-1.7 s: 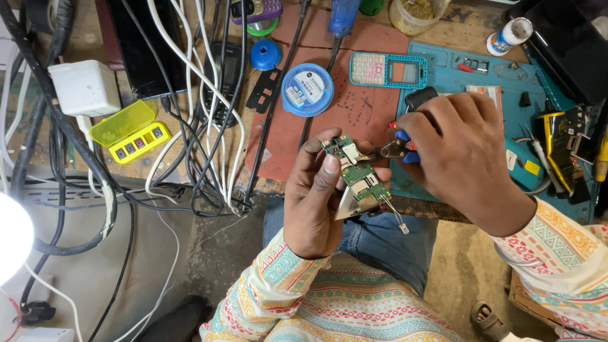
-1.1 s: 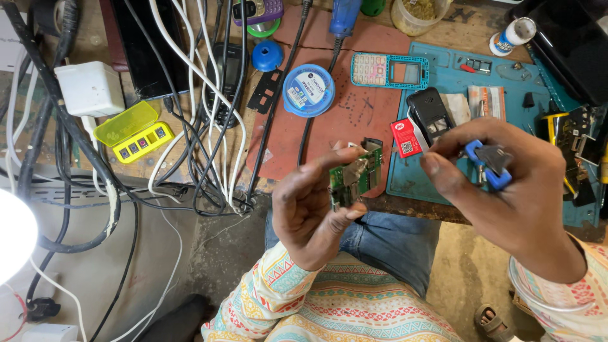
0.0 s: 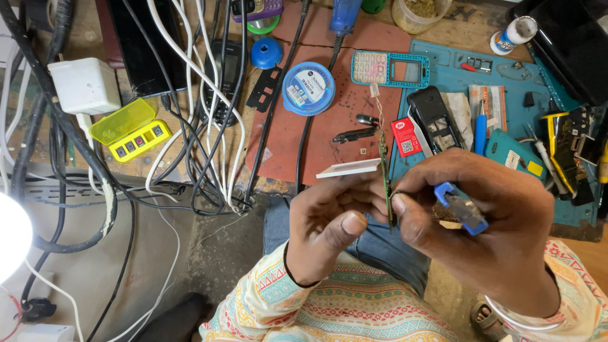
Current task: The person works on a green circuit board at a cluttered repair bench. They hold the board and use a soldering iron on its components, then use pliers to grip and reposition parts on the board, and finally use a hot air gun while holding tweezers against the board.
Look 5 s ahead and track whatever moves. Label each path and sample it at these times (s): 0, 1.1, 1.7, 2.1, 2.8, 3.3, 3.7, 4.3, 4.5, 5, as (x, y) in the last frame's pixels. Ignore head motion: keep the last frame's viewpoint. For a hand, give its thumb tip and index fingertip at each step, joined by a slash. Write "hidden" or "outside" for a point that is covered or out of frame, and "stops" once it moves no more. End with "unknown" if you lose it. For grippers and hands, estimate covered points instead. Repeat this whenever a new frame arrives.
green circuit board: (387, 182) (380, 187) (367, 199) (336, 215) (343, 235) (339, 228) (337, 217) (338, 218) (333, 220) (334, 228)
blue-handled cutting pliers: (461, 209) (424, 260) (431, 282) (449, 239) (417, 234) (408, 223) (404, 222) (400, 218) (394, 220) (404, 226)
left hand: (364, 217)/(382, 186) (364, 196)/(389, 182) (356, 231)/(378, 181) (366, 249)/(341, 169) (321, 216)/(326, 178) (344, 234)/(320, 212) (362, 224)/(320, 195) (370, 225)/(319, 183) (377, 233)/(315, 177) (377, 245)/(326, 180)
right hand: (404, 205)/(411, 189) (372, 248)/(389, 198) (370, 281)/(397, 226) (422, 234)/(441, 197) (397, 251)/(416, 195) (391, 240)/(410, 193) (388, 237)/(401, 196) (374, 226)/(392, 193) (375, 230)/(389, 198) (384, 238)/(400, 203)

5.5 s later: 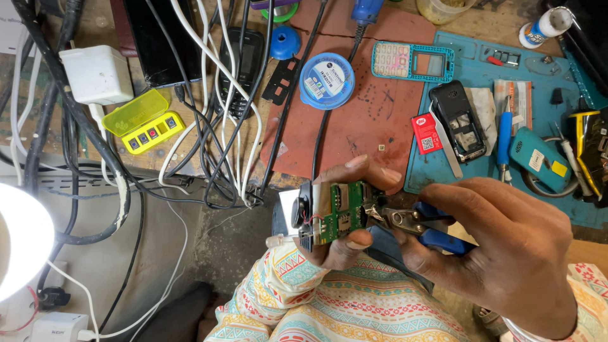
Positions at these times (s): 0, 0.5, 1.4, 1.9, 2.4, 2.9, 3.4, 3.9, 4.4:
green circuit board: (340, 211) (362, 195) (391, 219) (399, 220) (362, 187) (365, 202) (378, 174) (370, 184) (344, 170)
blue-handled cutting pliers: (424, 226) (435, 216) (456, 229) (470, 217) (578, 191) (466, 231) (457, 204) (445, 219) (416, 293)
left hand: (362, 241)/(358, 160) (360, 223)/(384, 174) (378, 223)/(407, 183) (394, 214)/(420, 209) (376, 222)/(376, 152) (391, 242)/(380, 169) (364, 195)/(379, 149) (382, 223)/(375, 159) (332, 195)/(364, 144)
right hand: (401, 229)/(432, 192) (410, 219)/(450, 182) (475, 220)/(470, 204) (471, 201)/(470, 226) (507, 187)/(517, 135) (407, 226)/(411, 190) (415, 210)/(398, 197) (396, 213)/(404, 187) (412, 268)/(407, 255)

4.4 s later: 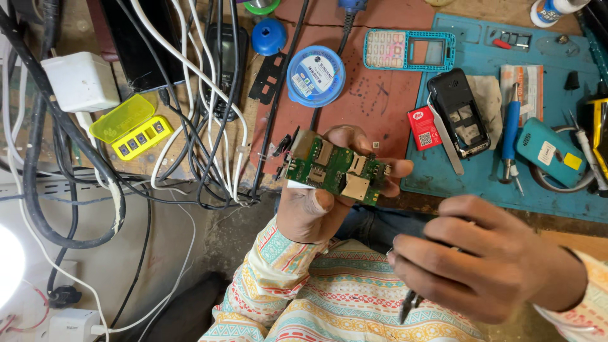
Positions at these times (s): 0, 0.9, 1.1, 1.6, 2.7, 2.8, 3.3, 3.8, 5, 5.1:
green circuit board: (337, 169) (376, 193) (357, 178) (366, 167) (347, 174) (347, 166) (355, 150) stops
blue-handled cutting pliers: (414, 293) (464, 212) (447, 185) (431, 149) (410, 161) (400, 141) (474, 185) (424, 194) (417, 187) (433, 181)
left hand: (323, 198)/(359, 140) (385, 232)/(386, 168) (364, 220)/(353, 143) (356, 197)/(360, 172) (337, 188)/(300, 147) (338, 189)/(310, 152) (349, 181)/(324, 155) (345, 183)/(319, 162) (345, 181)/(323, 159) (346, 182)/(323, 159)
right hand: (411, 267)/(405, 255) (437, 216)/(435, 173) (406, 183)/(414, 150) (385, 151)/(398, 120) (395, 177)/(382, 146) (387, 161)/(372, 132) (447, 196)/(445, 145) (404, 202)/(424, 164) (391, 185)/(394, 132) (413, 187)/(423, 141)

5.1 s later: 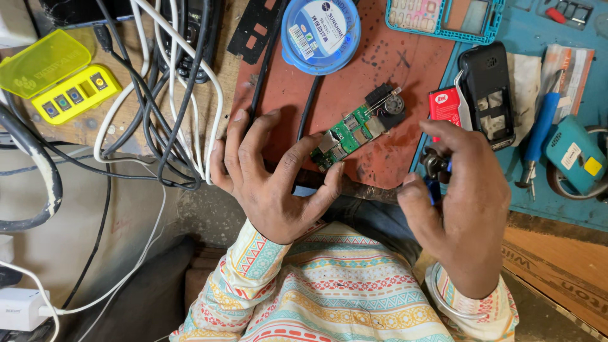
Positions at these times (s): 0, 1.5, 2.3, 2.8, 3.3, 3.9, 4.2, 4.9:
blue-handled cutting pliers: (434, 171) (490, 4) (533, 25) stops
left hand: (338, 162)/(315, 135) (321, 170)/(298, 134) unknown
right hand: (412, 176)/(433, 127) (484, 9)/outside (405, 200)/(414, 187) (396, 211)/(402, 201) (391, 215)/(397, 205) (388, 222)/(395, 212) (390, 223)/(397, 213) (385, 242)/(396, 231)

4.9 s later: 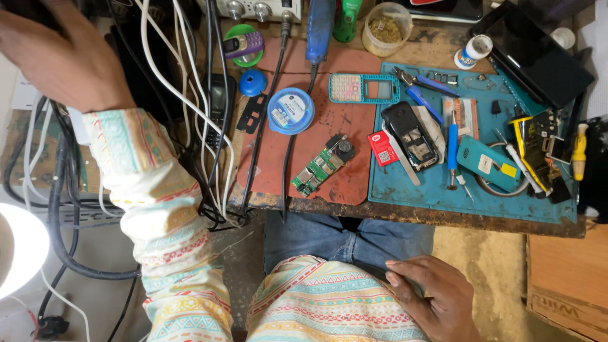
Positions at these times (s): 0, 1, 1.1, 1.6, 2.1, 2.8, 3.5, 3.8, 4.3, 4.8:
black hot air gun: (33, 17) (366, 235) (379, 230) (282, 193) (299, 113) (294, 120) (292, 112) (279, 97) stops
metal tweezers: (403, 159) (403, 159) (403, 159) (403, 159) (403, 159) (404, 159) (418, 193) (479, 116) hidden hidden
left hand: (67, 5)/outside (358, 276)/(329, 257) (385, 329)/(355, 330) (275, 269)/(249, 189) (279, 74)/(315, 41) (287, 88)/(318, 63) (293, 93)/(315, 73) (274, 113)/(296, 85) (267, 112)/(296, 80) (271, 116)/(296, 86)
right hand: (389, 278)/(395, 264) (345, 252)/(335, 237) (360, 237)/(363, 217) (358, 245)/(391, 210) (421, 178)/(435, 168) (427, 184)/(438, 181) (437, 194)/(450, 187) (527, 148)/(512, 137) unknown

